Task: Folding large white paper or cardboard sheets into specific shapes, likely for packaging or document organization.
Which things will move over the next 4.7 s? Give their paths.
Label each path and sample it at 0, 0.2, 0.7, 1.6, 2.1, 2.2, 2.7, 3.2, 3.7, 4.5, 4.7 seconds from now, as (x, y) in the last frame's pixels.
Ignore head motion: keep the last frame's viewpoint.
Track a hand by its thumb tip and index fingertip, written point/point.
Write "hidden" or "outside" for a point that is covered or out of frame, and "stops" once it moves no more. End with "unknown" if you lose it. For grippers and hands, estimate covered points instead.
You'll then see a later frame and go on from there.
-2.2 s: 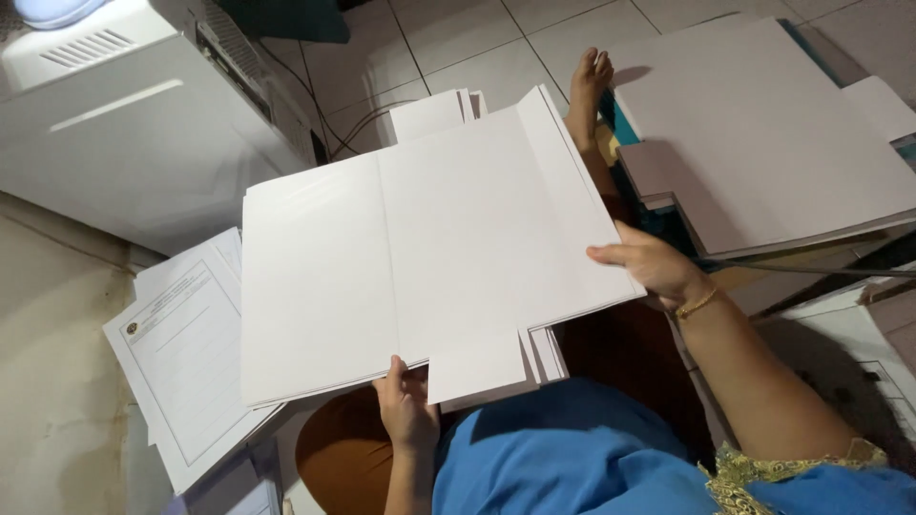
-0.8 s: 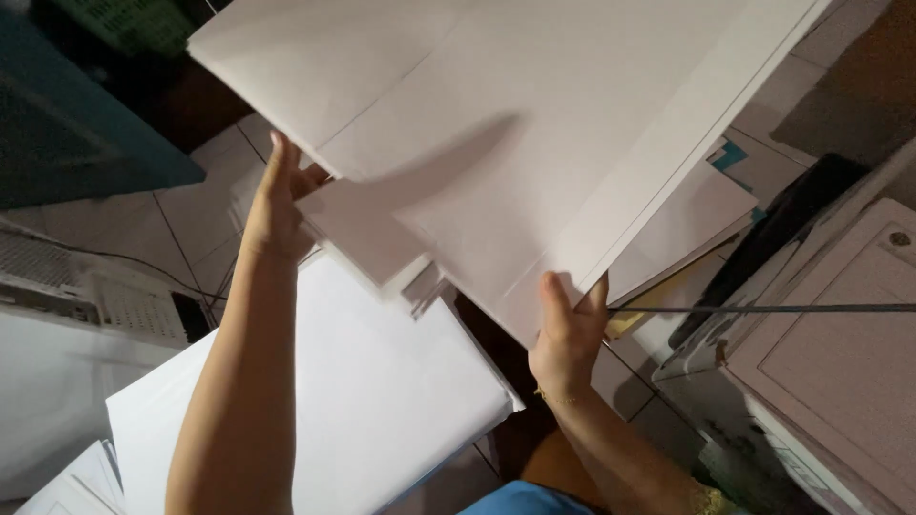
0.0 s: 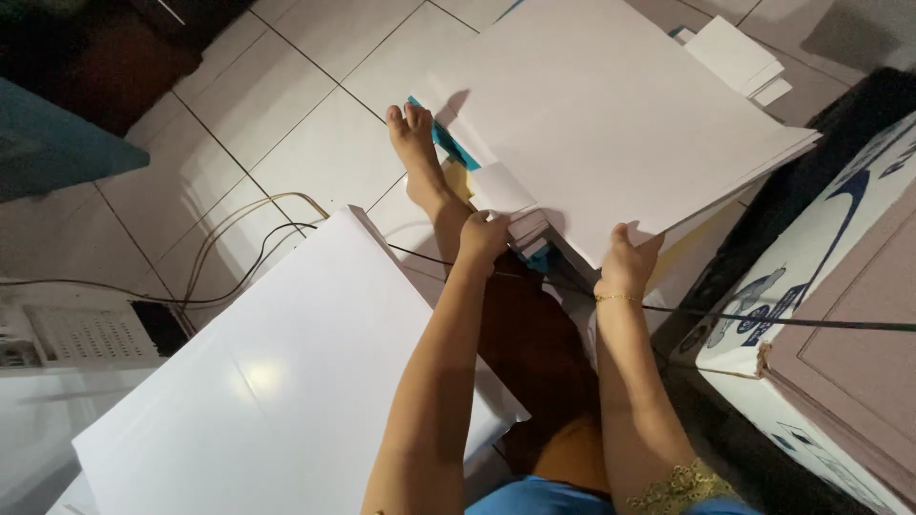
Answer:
stack of unfolded white folders: (608, 122) (618, 126) (623, 129) (548, 160) stops
white folder with printed cover and flaps: outside outside outside outside outside outside outside outside (224, 474) (315, 405) (296, 429)
left hand: (503, 215)/(481, 214) (509, 219)/(506, 223) (519, 217)/(504, 215) (376, 424)/(353, 398) outside outside outside outside outside outside outside
right hand: (623, 213)/(667, 226) (624, 219)/(674, 231) (645, 232)/(686, 244) (351, 374)/(343, 329) outside outside outside outside outside/(312, 449) (411, 448)/(406, 408) (407, 450)/(407, 413)

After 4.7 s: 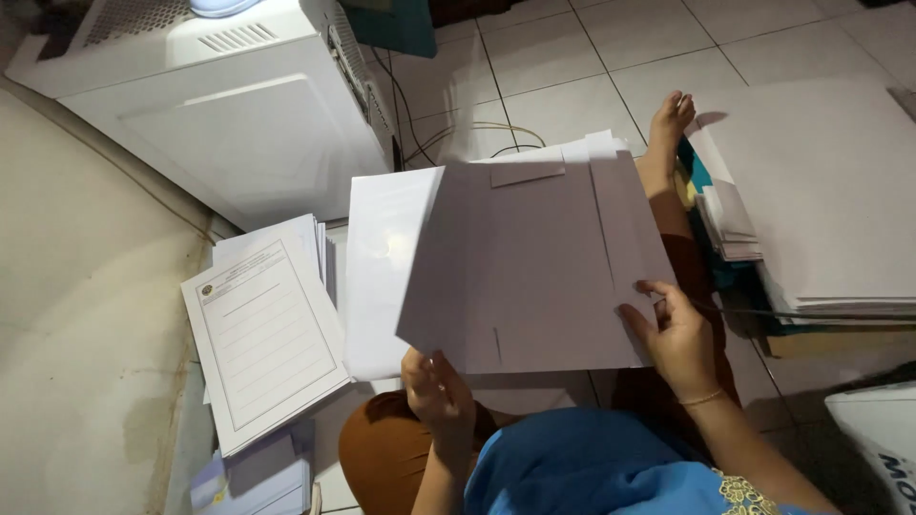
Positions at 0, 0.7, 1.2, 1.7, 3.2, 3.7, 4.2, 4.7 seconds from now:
white folder with printed cover and flaps: (508, 265) (492, 259) (488, 259) (482, 265) (474, 283) stops
left hand: (439, 357)/(438, 349) (360, 331)/(292, 344) (364, 342)/(344, 346) (357, 351)/(334, 358) (512, 308)/(479, 272) (510, 302)/(473, 268) (516, 302)/(472, 265) (501, 293)/(472, 265)
right hand: (622, 315)/(638, 288) (653, 300)/(665, 279) (641, 285)/(660, 263) (640, 287)/(652, 264) (571, 208)/(603, 185) (577, 208)/(605, 176) (589, 241)/(620, 208) (561, 164)/(586, 135)

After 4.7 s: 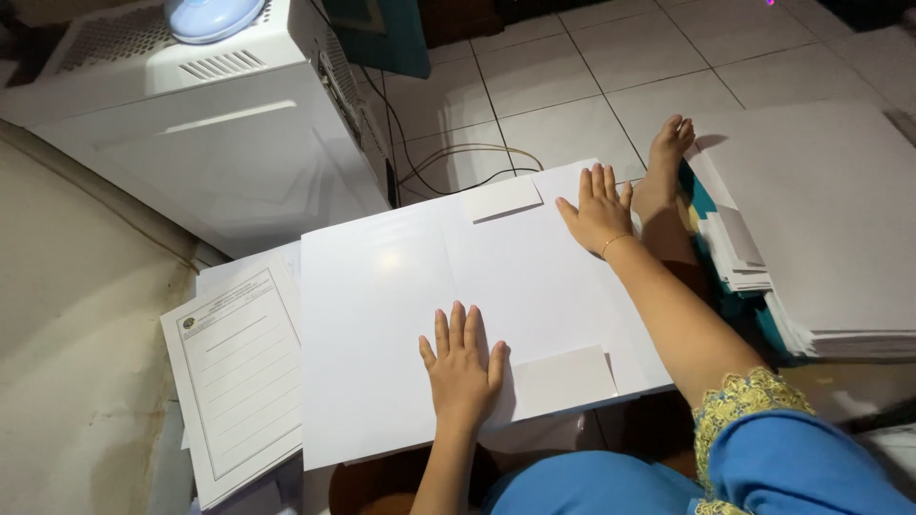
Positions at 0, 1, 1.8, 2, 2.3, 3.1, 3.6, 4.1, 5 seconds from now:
right hand: (563, 200)/(588, 170) (512, 417)/(502, 360) (551, 259)/(589, 231) (551, 207)/(584, 182) (552, 201)/(582, 176) (511, 427)/(508, 363) (588, 323)/(620, 284) (549, 196)/(571, 165) (551, 377)/(569, 327)

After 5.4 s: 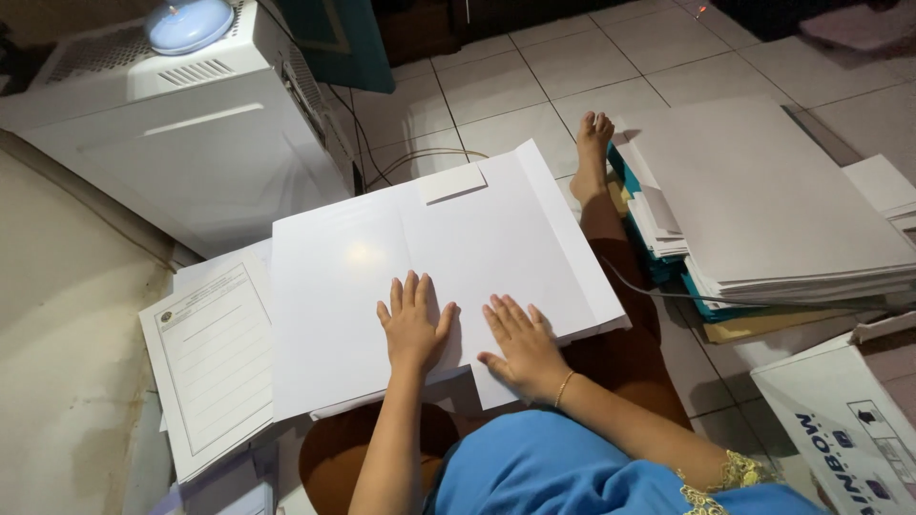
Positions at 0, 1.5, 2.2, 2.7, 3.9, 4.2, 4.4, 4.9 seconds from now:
left hand: (453, 301)/(427, 277) (455, 300)/(428, 277) (456, 304)/(428, 280) (469, 271)/(421, 254) (510, 180)/(477, 154) (451, 195)/(408, 182) (452, 234)/(407, 220) (485, 334)/(436, 313)
right hand: (477, 357)/(483, 309) (518, 318)/(546, 278) (541, 306)/(566, 268) (534, 296)/(562, 260) stops

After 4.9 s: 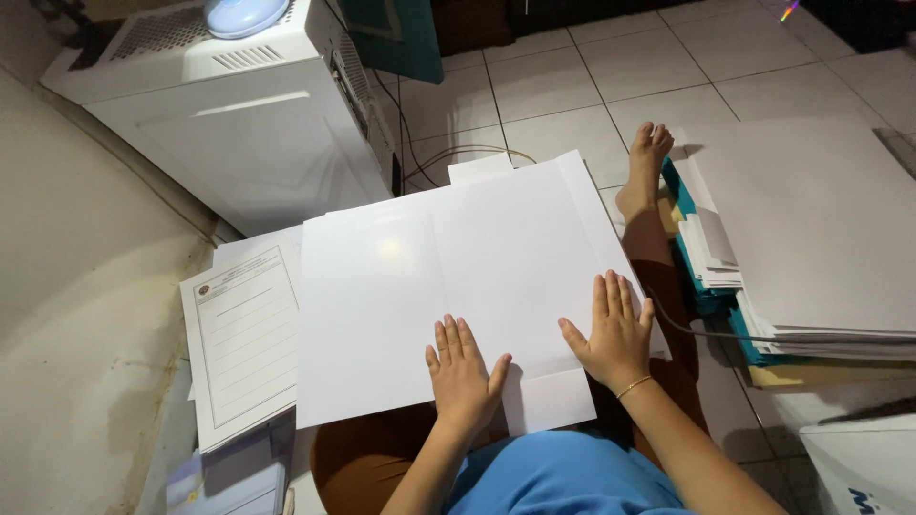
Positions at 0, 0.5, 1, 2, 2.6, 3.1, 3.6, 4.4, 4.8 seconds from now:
left hand: (510, 352)/(461, 323) (466, 208)/(421, 198) (543, 214)/(522, 174) (509, 359)/(464, 327) (484, 198)/(438, 191) (488, 206)/(455, 183) (498, 322)/(455, 294) (479, 243)/(437, 226) (554, 208)/(524, 177)

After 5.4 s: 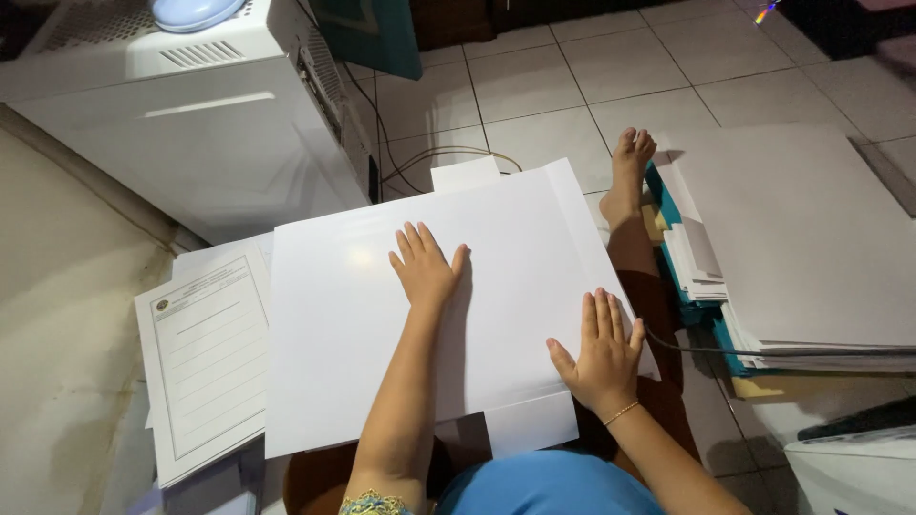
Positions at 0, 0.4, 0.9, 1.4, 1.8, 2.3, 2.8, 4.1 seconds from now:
left hand: (466, 245)/(422, 228) (496, 377)/(448, 343) (476, 302)/(426, 276) (538, 211)/(502, 179) (469, 220)/(425, 200) (479, 370)/(432, 338) (473, 380)/(425, 342) (303, 379)/(257, 384)

